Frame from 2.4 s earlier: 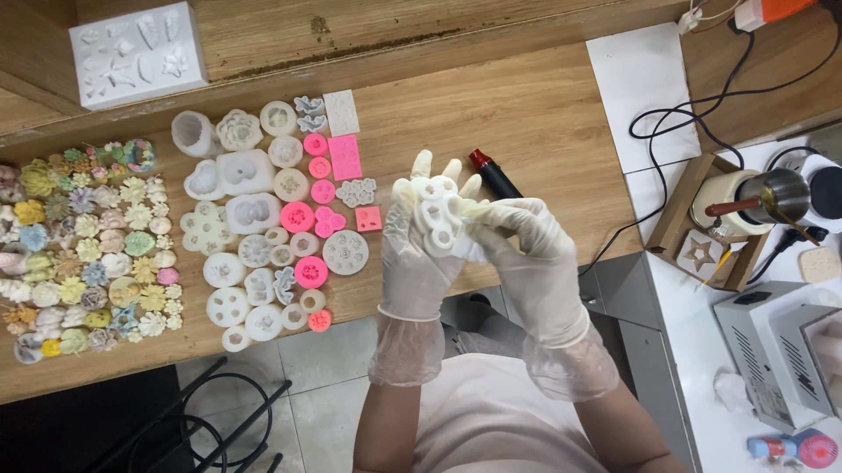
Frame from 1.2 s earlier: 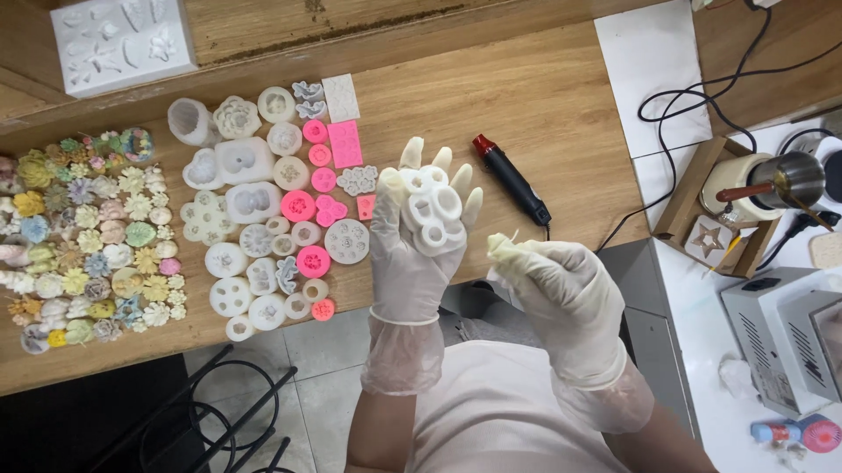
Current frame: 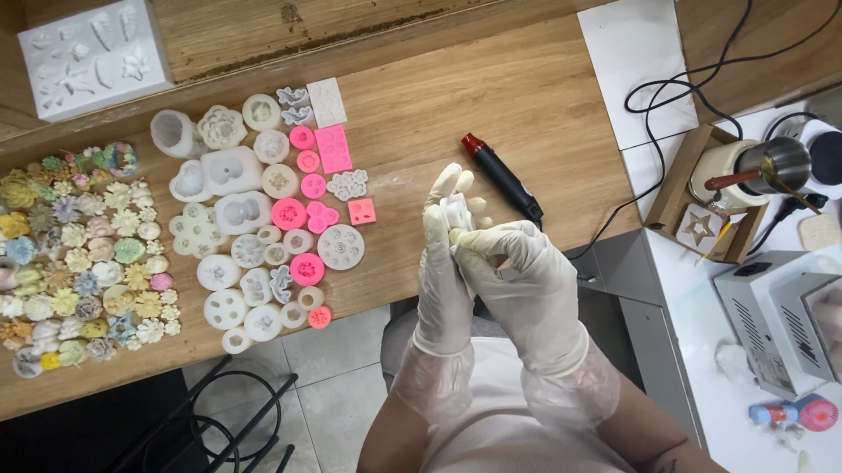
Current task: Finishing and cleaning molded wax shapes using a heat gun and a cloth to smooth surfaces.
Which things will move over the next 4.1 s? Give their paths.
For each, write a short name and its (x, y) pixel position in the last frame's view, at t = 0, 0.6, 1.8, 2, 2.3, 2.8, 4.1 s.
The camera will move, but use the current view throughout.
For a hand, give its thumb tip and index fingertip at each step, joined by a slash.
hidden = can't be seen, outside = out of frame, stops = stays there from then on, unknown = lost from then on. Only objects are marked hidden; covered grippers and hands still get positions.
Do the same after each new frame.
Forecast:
white multi-cavity silicone mold: (455, 214) (474, 209) (485, 243) (490, 247) (451, 250) (437, 276) (448, 269)
white wiping cloth: (460, 240) hidden (507, 266) (510, 261) (485, 222) hidden hidden
left hand: (423, 217)/(454, 177) (452, 218)/(481, 172) (478, 239)/(502, 205) (475, 238)/(501, 211) (428, 211)/(476, 194) (405, 221)/(463, 224) (410, 224)/(460, 207)
right hand: (460, 253)/(470, 240) (473, 244)/(487, 228) (502, 237)/(509, 238) (498, 234)/(505, 233) (484, 246)/(491, 230) (458, 251)/(452, 219) (484, 274)/(459, 259)

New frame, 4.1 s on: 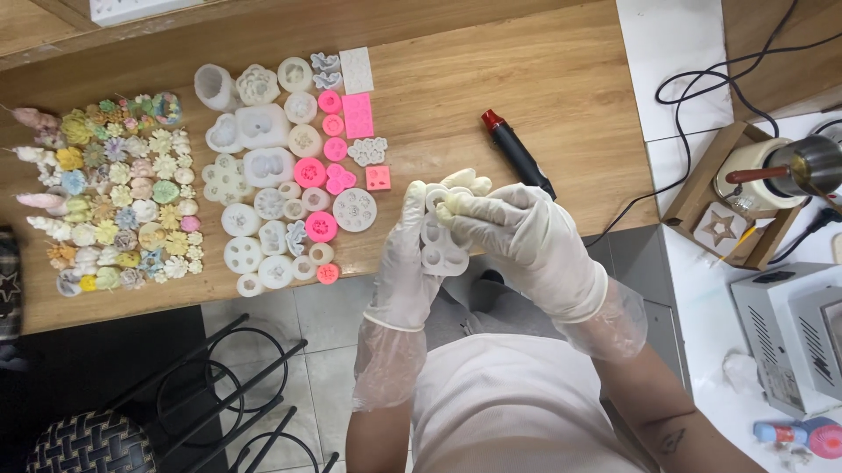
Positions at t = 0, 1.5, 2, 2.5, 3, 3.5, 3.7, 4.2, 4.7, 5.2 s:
white multi-cavity silicone mold: (443, 234) (463, 214) (459, 218) (448, 231) (456, 228) (471, 213) (489, 200) (563, 203) (576, 243) (498, 286)
left hand: (412, 185)/(464, 175) (425, 177)/(476, 161) (422, 184)/(471, 164) (406, 196)/(456, 169) (405, 187)/(470, 152) (421, 167)/(487, 138) (450, 157)/(511, 128) (521, 147)/(605, 132) (552, 201)/(611, 188) (454, 251)/(491, 260)
right hand: (475, 241)/(450, 220) (482, 243)/(477, 233) (500, 268)/(490, 239) (517, 263)/(505, 246) (498, 236)/(504, 239) (515, 216)/(510, 200) (498, 218)/(497, 207) (562, 295)/(559, 273) (626, 282)/(629, 270) (527, 272)/(510, 268)

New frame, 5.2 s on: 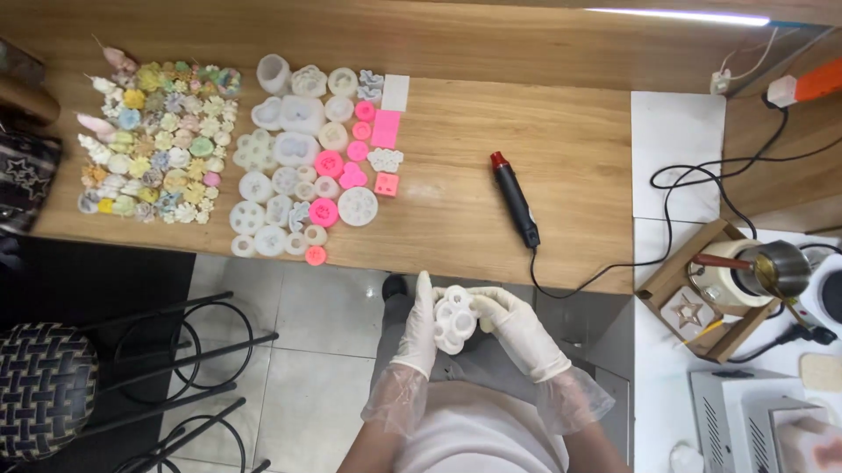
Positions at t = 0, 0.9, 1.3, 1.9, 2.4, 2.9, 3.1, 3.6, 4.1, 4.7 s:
white multi-cavity silicone mold: (454, 319) (398, 145) outside outside outside outside stops
white wiping cloth: hidden hidden hidden hidden hidden hidden hidden (497, 171) (479, 301) (479, 399)
left hand: (422, 278)/(454, 297) (352, 226)/(383, 240) (347, 220)/(372, 234) (365, 198)/(386, 208) (373, 251)/(393, 259) (368, 234)/(388, 244) (368, 227)/(385, 237) (317, 241)/(328, 250) (394, 353)/(395, 342) (464, 399)/(456, 395)
right hand: (478, 302)/(466, 297) (404, 174)/(398, 156) outside outside outside outside outside (555, 137)/(501, 134) (498, 308)/(483, 260) (504, 425)/(489, 350)

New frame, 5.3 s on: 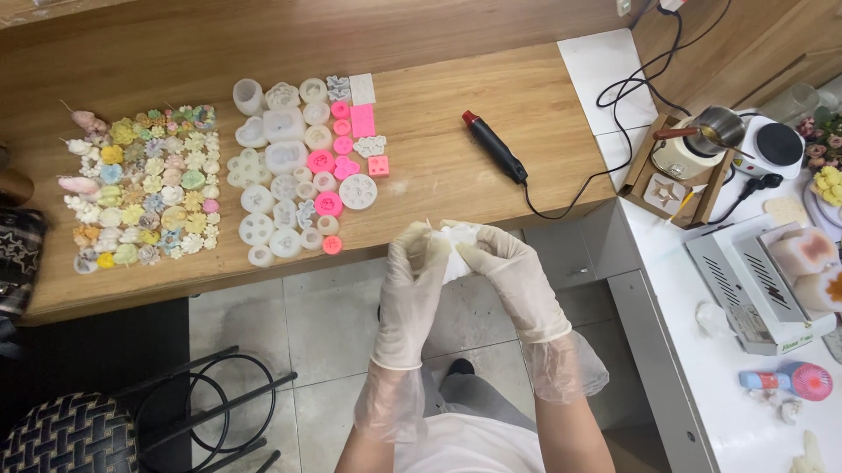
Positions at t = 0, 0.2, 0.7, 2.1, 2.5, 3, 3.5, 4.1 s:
white wiping cloth: (457, 250) (430, 237) (409, 221) (397, 201) (403, 208) (403, 201) (412, 214) (421, 240)
thin wooden toothpick: (428, 223) (407, 207) (371, 197) hidden hidden hidden hidden hidden
left hand: (437, 249)/(430, 237) (409, 231)/(414, 224) (373, 211)/(379, 210) (371, 175)/(400, 179) (385, 183)/(404, 181) (380, 183)/(400, 182) (399, 201)/(393, 194) (405, 210)/(416, 223)
right hand: (463, 247)/(456, 232) (433, 228)/(431, 220) (412, 181)/(417, 176) (390, 181)/(395, 176) (393, 185)/(397, 176) (405, 169)/(419, 171) (407, 180)/(408, 193) (416, 204)/(414, 221)

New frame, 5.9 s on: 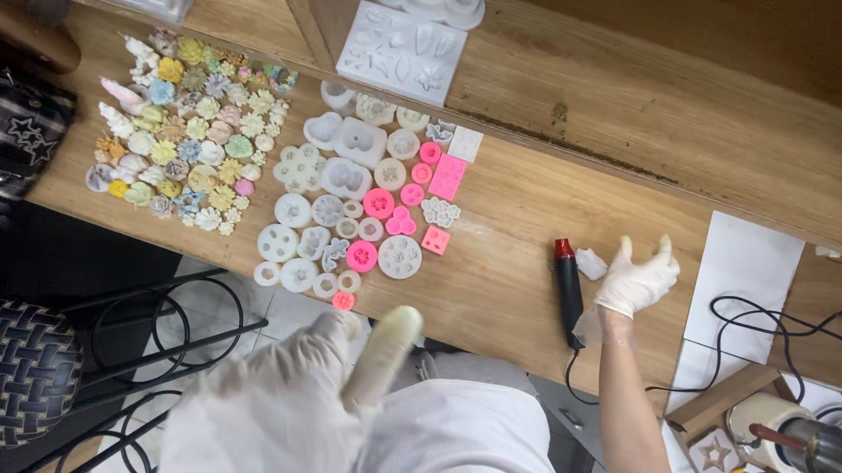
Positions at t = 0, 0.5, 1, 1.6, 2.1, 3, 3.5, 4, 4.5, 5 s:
small white flower-cluster mold: (441, 212) (445, 214) (477, 234) (473, 285) stops
black heat gun with red nozzle: (568, 292) (568, 292) (568, 292) (568, 292) (560, 292) (525, 339) (514, 318) (506, 302) stops
left hand: (376, 414)/(324, 429) (295, 374)/(273, 401) (314, 338)/(287, 353) (349, 334)/(323, 329) (381, 359)/(348, 361) (435, 324)/(419, 323) (438, 312)/(427, 319) (439, 316)/(433, 313) stops
right hand: (620, 243)/(663, 241) (453, 227)/(470, 203) (482, 245)/(485, 249) (528, 328)/(553, 323) (548, 340)/(560, 326) (543, 361)/(540, 331) (521, 340)/(528, 315) (511, 321)/(521, 300) stops

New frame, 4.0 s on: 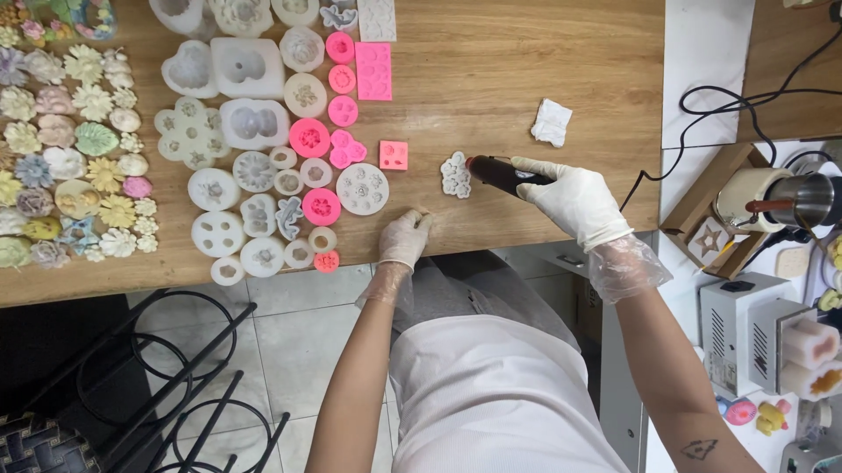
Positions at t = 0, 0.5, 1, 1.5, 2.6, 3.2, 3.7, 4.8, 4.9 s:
black heat gun with red nozzle: (505, 175) (496, 181) (493, 176) (493, 174) (475, 179) (472, 200) (479, 237) stops
right hand: (519, 192)/(519, 165) (518, 193)/(516, 168) (516, 187)/(517, 160) (514, 184)/(515, 159) (494, 189)/(495, 164) (490, 206)/(490, 186) (498, 265)/(508, 224) (483, 284)/(501, 255) (484, 285)/(502, 261)

